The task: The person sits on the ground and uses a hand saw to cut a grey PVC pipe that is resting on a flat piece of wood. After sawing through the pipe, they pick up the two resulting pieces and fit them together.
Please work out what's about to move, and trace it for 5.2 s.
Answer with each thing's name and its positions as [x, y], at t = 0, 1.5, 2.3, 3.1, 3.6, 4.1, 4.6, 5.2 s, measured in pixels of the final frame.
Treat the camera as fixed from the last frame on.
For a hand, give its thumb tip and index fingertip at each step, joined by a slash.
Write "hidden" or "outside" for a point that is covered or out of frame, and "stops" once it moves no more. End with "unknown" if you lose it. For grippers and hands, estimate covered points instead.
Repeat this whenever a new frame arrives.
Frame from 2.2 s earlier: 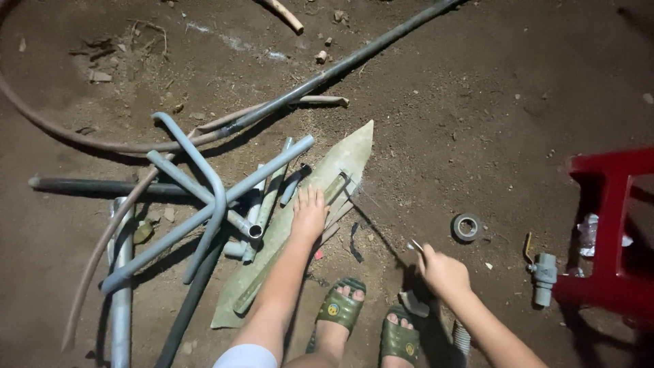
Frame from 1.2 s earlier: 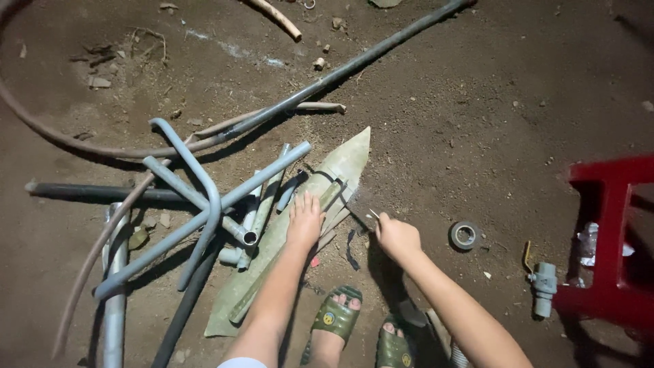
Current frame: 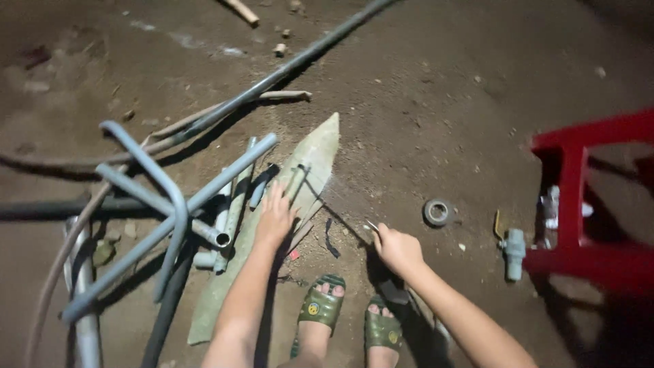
hand saw: [339, 198] [338, 193] [324, 185] [316, 174] [336, 166] [333, 173] [321, 176] [324, 179]
left hand: [295, 208]/[286, 196] [292, 202]/[275, 183] [293, 206]/[280, 187] [292, 208]/[283, 188] stops
right hand: [376, 237]/[384, 239] [374, 231]/[383, 234] [369, 219]/[375, 220] [352, 204]/[359, 207] [368, 210]/[374, 213] [365, 215]/[370, 217] [355, 212]/[361, 215] [360, 215]/[367, 218]

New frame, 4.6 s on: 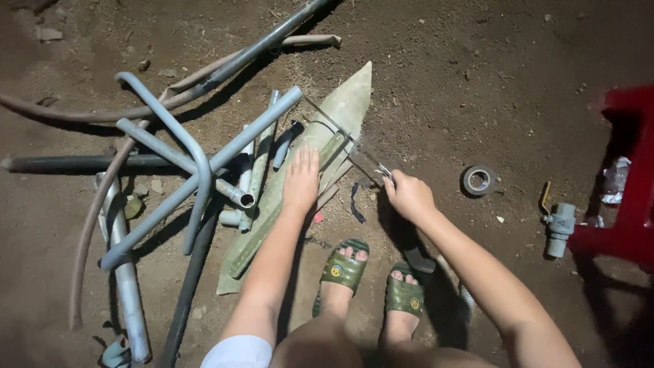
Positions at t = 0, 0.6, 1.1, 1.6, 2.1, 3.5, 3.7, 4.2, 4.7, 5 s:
hand saw: [353, 141] [355, 145] [360, 148] [387, 175] [355, 151] [362, 158] [378, 173] [365, 155] [345, 148] [381, 174]
right hand: [387, 182]/[394, 185] [393, 186]/[400, 189] [393, 187]/[401, 189] [424, 220]/[433, 222] [392, 190]/[402, 194] [401, 196]/[410, 198] [414, 221]/[424, 223] [401, 200]/[411, 202] [381, 186]/[390, 188] [415, 218]/[425, 220]

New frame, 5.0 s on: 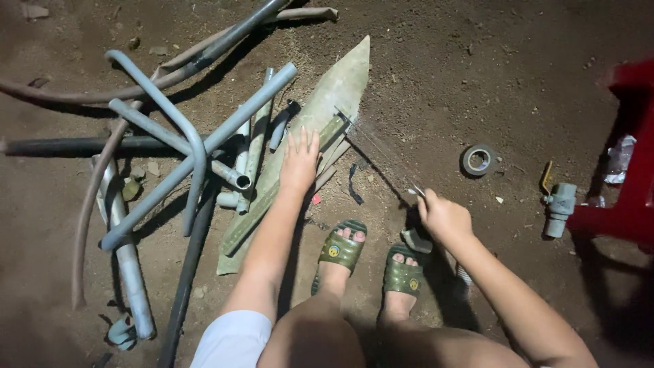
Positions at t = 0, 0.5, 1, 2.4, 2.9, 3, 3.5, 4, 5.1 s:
hand saw: [383, 155] [346, 129] [354, 134] [341, 133] [343, 125] [339, 122] [335, 120] [366, 139] [352, 140]
right hand: [418, 200]/[427, 202] [383, 169]/[392, 169] [392, 174]/[401, 176] [385, 168]/[392, 168] [386, 159]/[396, 163] [381, 154]/[391, 157] [378, 152]/[387, 154] [404, 178]/[412, 180] [393, 180]/[401, 182]

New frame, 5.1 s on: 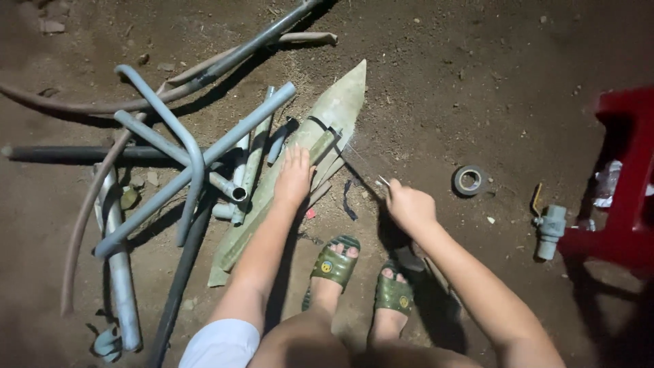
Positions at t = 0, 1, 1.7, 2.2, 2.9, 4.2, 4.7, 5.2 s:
hand saw: [350, 153] [368, 166] [368, 161] [354, 149] [356, 151] [348, 148] [356, 156] [376, 172]
right hand: [390, 194]/[398, 195] [404, 207]/[414, 209] [404, 202]/[415, 203] [388, 191]/[399, 194] [394, 196]/[404, 200] [383, 190]/[392, 192] [389, 200]/[398, 203] [411, 218]/[421, 221]

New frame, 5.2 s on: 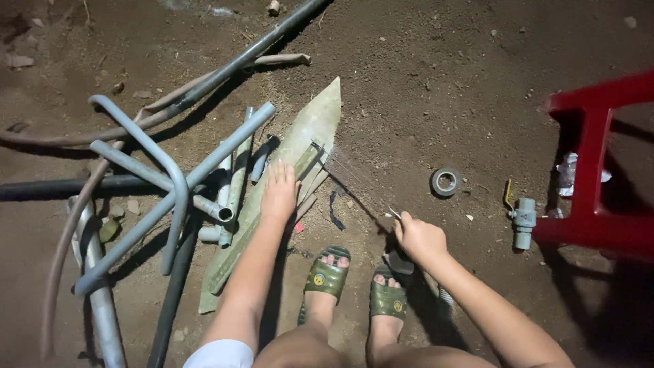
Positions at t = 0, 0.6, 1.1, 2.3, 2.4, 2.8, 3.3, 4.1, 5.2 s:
hand saw: [360, 181] [367, 180] [386, 177] [404, 178] [403, 174] [404, 172] [406, 173] [405, 175] [408, 191]
dirty greenish-grey PVC pipe: [263, 218] [265, 216] [275, 216] [264, 217] [267, 215] [280, 218] [279, 218] [287, 223] [287, 223]
long grey PVC pipe with elbow: [160, 180] [160, 180] [160, 180] [160, 180] [160, 180] [160, 180] [160, 180] [163, 179] [261, 152]
left hand: [299, 182]/[287, 164] [299, 183]/[286, 164] [295, 205]/[282, 188] [284, 204]/[275, 195] [284, 206]/[277, 197] [287, 213]/[284, 203] [281, 215]/[283, 213] [248, 214]/[215, 206] [346, 203]/[319, 185]
right hand: [397, 223]/[406, 226] [397, 217]/[402, 218] [414, 233]/[415, 230] [424, 231]/[429, 225] [428, 229]/[434, 219] [431, 225]/[440, 208] [431, 229]/[439, 210] [431, 221]/[442, 205] [443, 238]/[450, 224]

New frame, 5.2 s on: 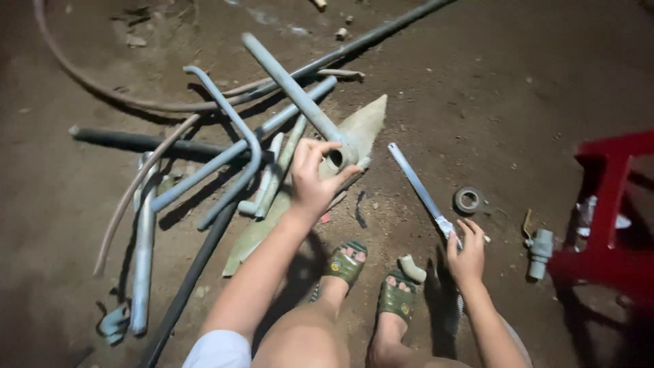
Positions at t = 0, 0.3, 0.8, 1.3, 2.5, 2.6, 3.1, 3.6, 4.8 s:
hand saw: [421, 190] [413, 179] [411, 170] stops
long grey PVC pipe with elbow: [296, 95] [348, 106] [415, 138] [438, 144] [423, 160] [422, 159] [419, 152] [411, 150] [444, 153]
short pale PVC pipe with elbow: [267, 176] [267, 176] [267, 176] [267, 176] [254, 161] [253, 161] [255, 161] [254, 160] [270, 178]
left hand: [361, 167]/[339, 146] [397, 194]/[384, 171] [415, 238]/[421, 211] [357, 212]/[342, 220] [244, 196]/[239, 196] [234, 200]/[230, 202] [242, 213]/[237, 197] [241, 208]/[239, 196] [306, 208]/[296, 192]
right hand: [450, 234]/[457, 222] [433, 218]/[434, 211] [416, 186]/[392, 195] [427, 196]/[424, 202] [427, 207]/[433, 209] [428, 208]/[434, 209] [426, 208]/[433, 207] [424, 210]/[427, 209] [444, 214]/[438, 213]

